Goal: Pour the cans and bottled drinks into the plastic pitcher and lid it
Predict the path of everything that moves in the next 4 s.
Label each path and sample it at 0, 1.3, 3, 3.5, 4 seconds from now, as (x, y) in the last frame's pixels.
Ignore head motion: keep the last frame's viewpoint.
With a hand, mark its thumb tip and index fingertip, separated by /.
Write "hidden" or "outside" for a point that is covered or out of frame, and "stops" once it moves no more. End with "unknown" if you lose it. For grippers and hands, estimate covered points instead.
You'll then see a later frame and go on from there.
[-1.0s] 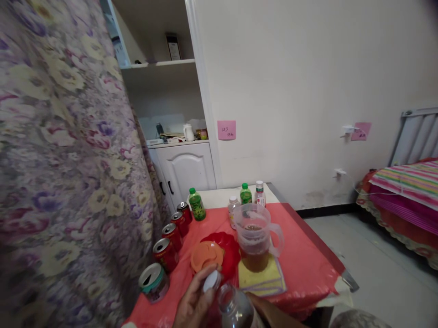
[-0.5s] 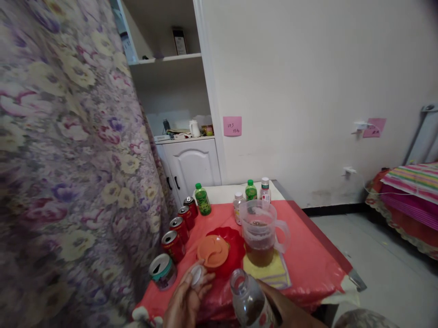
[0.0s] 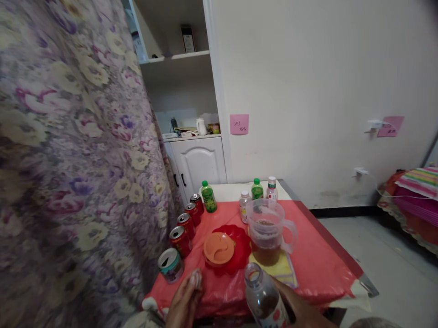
clear tea bottle with white illustrated label: (266, 302) (322, 258) (305, 192) (303, 193) (302, 193)
white bottle cap: (196, 280) (197, 262) hidden hidden (198, 260)
left hand: (197, 276)/(197, 272) (198, 260)/(198, 258) unknown
right hand: outside/(252, 277) (322, 279)/(306, 247) (312, 200)/(305, 183) (311, 200)/(302, 183) (312, 200)/(300, 184)

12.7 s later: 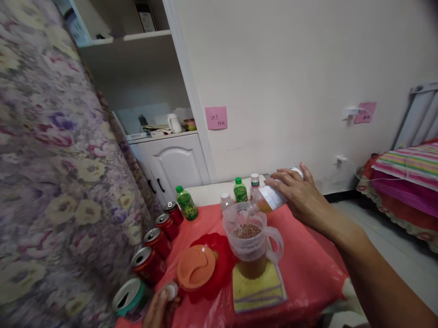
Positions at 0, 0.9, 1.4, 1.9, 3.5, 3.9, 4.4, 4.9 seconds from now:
clear tea bottle with white illustrated label: (273, 195) (272, 197) (268, 192) (257, 196) (264, 203) (267, 202) (272, 202) (229, 314)
white bottle cap: (170, 292) (169, 296) (169, 297) hidden hidden (169, 298) (169, 297) (167, 301)
left hand: (169, 288)/(170, 287) (173, 295)/(172, 291) (165, 295)/(172, 289) unknown
right hand: (296, 194)/(265, 183) (291, 193)/(264, 184) (291, 187)/(261, 180) (276, 185)/(249, 185) (277, 195)/(256, 191) (280, 194)/(258, 190) (290, 204)/(269, 188) outside/(224, 285)

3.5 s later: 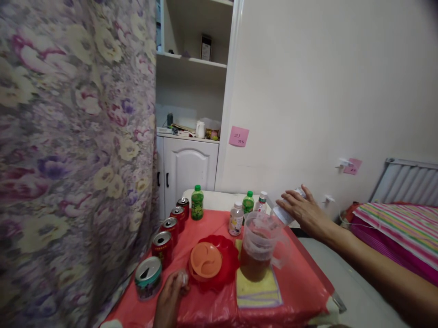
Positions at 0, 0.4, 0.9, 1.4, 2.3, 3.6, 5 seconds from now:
clear tea bottle with white illustrated label: (283, 212) (285, 212) (289, 213) (254, 287) (242, 311) hidden (236, 312)
white bottle cap: hidden (183, 279) (183, 279) (183, 280) (227, 283) (225, 288) (219, 282)
right hand: (295, 207)/(277, 201) (297, 208)/(279, 201) (302, 217)/(288, 201) (268, 322)/(246, 268) outside/(235, 288) unknown

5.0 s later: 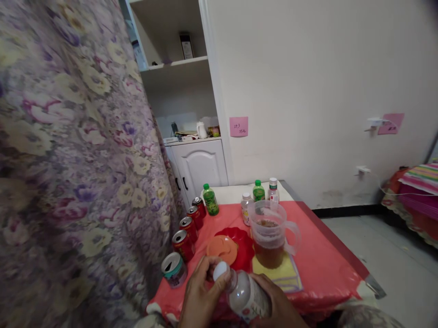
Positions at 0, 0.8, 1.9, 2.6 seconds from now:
clear tea bottle with white illustrated label: (247, 297) (246, 306) stops
white bottle cap: (221, 272) (227, 278) (227, 277) (230, 273)
left hand: (229, 270)/(225, 267) (232, 285)/(233, 267) (232, 277)/(228, 259) (227, 276)/(228, 260)

